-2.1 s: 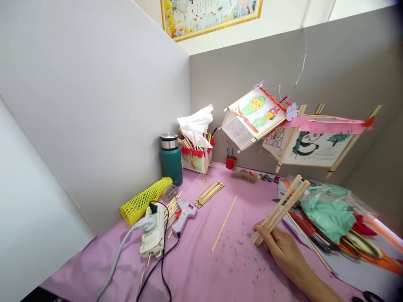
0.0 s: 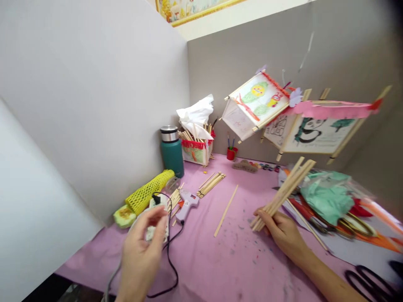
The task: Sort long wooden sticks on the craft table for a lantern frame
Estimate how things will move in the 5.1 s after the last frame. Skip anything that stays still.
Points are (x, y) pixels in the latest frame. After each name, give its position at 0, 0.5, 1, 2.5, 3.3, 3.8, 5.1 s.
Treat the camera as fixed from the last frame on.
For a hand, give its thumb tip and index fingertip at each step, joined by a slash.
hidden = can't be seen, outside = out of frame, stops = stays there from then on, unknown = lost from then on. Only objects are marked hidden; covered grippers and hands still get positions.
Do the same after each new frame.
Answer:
bunch of long wooden sticks: (283, 194) (276, 192) (271, 193) (253, 202) (255, 195) (257, 196) (254, 207)
left hand: (166, 219)/(163, 210) (258, 227)/(262, 231) (256, 222)/(256, 230) (258, 205)/(252, 205) (264, 209)/(261, 205) (260, 208)/(258, 209) (249, 202)/(248, 204)
right hand: (258, 211)/(256, 218) (259, 209)/(255, 214) (259, 211)/(255, 214) (248, 223)/(243, 225) (251, 220)/(246, 221) (251, 218)/(246, 222) (259, 219)/(265, 232)

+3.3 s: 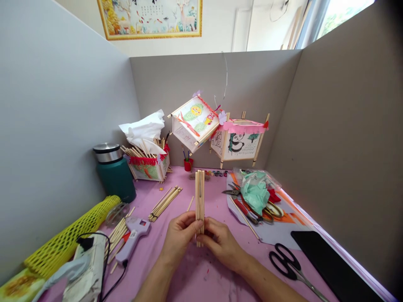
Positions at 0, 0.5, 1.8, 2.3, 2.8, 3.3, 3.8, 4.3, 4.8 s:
bunch of long wooden sticks: (200, 208) (203, 208) (205, 218) (203, 230) stops
long wooden stick: hidden hidden (193, 208) (211, 201) (223, 207) (223, 206) (224, 207) (226, 206) (222, 205)
left hand: (206, 222)/(205, 217) (204, 221)/(205, 221) (197, 216)/(199, 217) (201, 218)/(206, 221) (203, 220)/(201, 220) (200, 218)/(197, 213) (199, 218)/(194, 216) (200, 219)/(197, 221) (196, 217)/(192, 219)
right hand: (198, 236)/(194, 238) (199, 233)/(196, 238) (209, 230)/(214, 242) (210, 213)/(209, 223) (224, 202)/(220, 208) (229, 200)/(225, 205) (228, 201)/(225, 206) (226, 202)/(223, 208) (244, 194)/(236, 197)

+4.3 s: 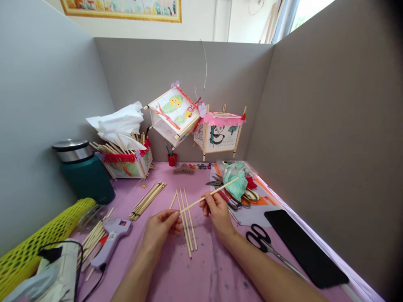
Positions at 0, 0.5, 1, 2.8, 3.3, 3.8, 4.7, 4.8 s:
round green melon chunk: hidden hidden hidden hidden outside (109, 230) (131, 203) (131, 203)
long wooden stick: (207, 196) (203, 196) (205, 196) (206, 198) (205, 200) (204, 201) stops
left hand: (181, 212)/(179, 214) (178, 210)/(174, 212) (179, 210)/(177, 213) (3, 279)/outside outside (106, 240)/(86, 210) outside outside
right hand: (206, 193)/(204, 198) (223, 183)/(216, 187) (210, 190)/(208, 194) (199, 201)/(199, 204) (198, 202)/(199, 206) (197, 202)/(198, 207) (192, 207)/(195, 211) (192, 207)/(194, 212)

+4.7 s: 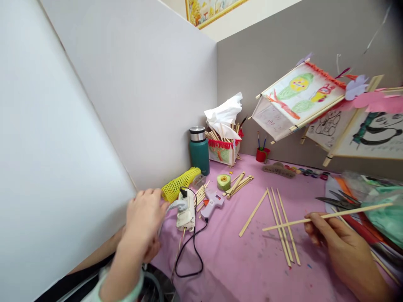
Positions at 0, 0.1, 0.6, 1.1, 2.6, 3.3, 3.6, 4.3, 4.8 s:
pale bitten melon piece: (152, 211) (152, 211) (163, 202) hidden (175, 174) stops
long wooden stick: (326, 216) (326, 217) (325, 218) (324, 218) (345, 217) (322, 210) (308, 204) (260, 192) (256, 221)
left hand: (171, 203)/(169, 199) (151, 217)/(151, 212) (166, 206)/(162, 198) (161, 203)/(162, 198) (210, 181)/(211, 173) (277, 209)/(276, 214) (270, 201)/(264, 206) (257, 189)/(254, 192) (259, 207)/(257, 209)
right hand: (309, 215)/(307, 221) (309, 215)/(306, 222) (307, 216)/(306, 223) (306, 217)/(305, 224) (324, 214)/(318, 217) (348, 207)/(338, 213) (363, 206)/(351, 211) (307, 220)/(303, 227) (292, 229)/(290, 230)

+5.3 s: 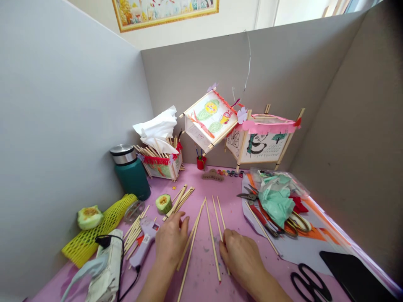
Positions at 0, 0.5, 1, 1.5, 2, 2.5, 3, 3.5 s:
round green melon chunk: (164, 204) (164, 200) (164, 197) (183, 198) (187, 198) (184, 200) stops
long wooden stick: (224, 224) (220, 210) (219, 214) (214, 203) (232, 202) (212, 211) (211, 213) (213, 215)
left hand: (185, 218)/(185, 214) (170, 205)/(156, 193) (171, 199)/(155, 189) (191, 203)/(178, 185) (191, 199)/(179, 188) (177, 192)/(186, 195) (176, 192)/(183, 193) (179, 193)/(184, 192)
right hand: (227, 240)/(226, 244) (232, 228)/(231, 233) (231, 226)/(228, 229) (231, 218)/(228, 222) (235, 215)/(234, 218) (229, 224)/(228, 229) stops

